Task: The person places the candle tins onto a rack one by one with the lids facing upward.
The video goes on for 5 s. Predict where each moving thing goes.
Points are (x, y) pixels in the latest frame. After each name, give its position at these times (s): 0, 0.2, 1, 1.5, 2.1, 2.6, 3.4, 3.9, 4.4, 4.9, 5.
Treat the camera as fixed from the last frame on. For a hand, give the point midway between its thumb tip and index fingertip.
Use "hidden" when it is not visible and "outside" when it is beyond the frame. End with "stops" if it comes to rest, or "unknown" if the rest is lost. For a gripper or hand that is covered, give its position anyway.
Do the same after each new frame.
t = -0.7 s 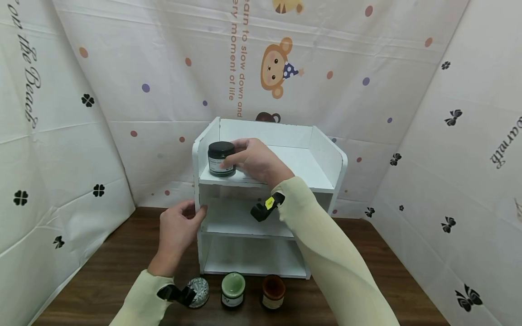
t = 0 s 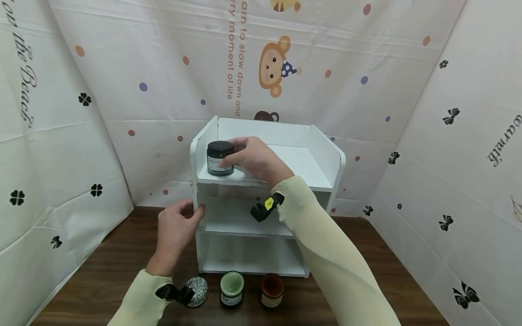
right hand: (219, 157) (218, 156) (231, 151) (236, 154) (243, 162) (250, 173) (261, 204) (266, 221) (268, 241) (270, 251) (272, 254)

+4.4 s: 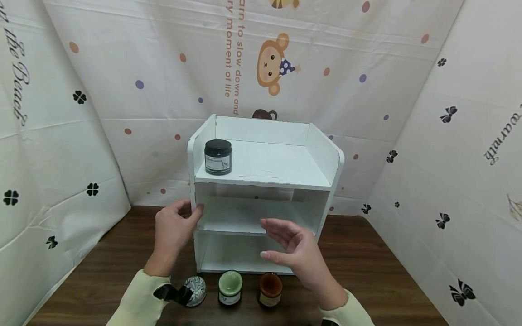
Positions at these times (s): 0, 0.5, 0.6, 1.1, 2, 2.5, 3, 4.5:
right hand: (266, 240) (269, 251) (270, 253) (274, 261) (276, 275) (274, 282) (270, 286) (268, 289)

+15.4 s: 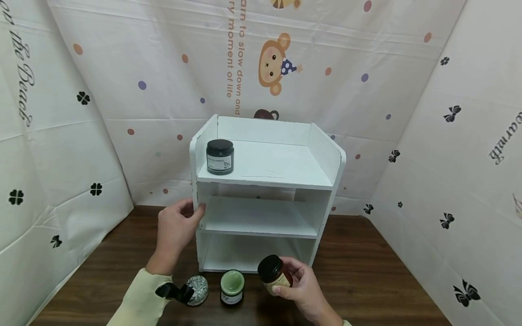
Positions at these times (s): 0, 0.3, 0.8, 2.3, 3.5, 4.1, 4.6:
amber candle jar with black lid and tan label: (275, 275) (275, 274) (275, 273) (274, 275) (274, 270) (272, 264) (272, 259)
right hand: (275, 278) (275, 277) (276, 275) (275, 276) (276, 271) (274, 266) (274, 261)

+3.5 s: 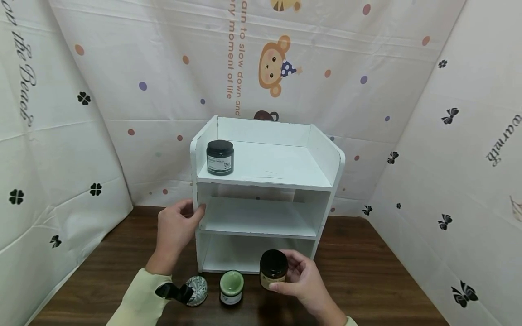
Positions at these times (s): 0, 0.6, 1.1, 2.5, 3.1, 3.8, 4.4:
amber candle jar with black lid and tan label: (273, 270) (272, 265) (271, 259) (265, 235) (266, 218) (265, 202) (263, 190)
right hand: (275, 271) (274, 266) (274, 261) (265, 235) (267, 217) (266, 201) (263, 189)

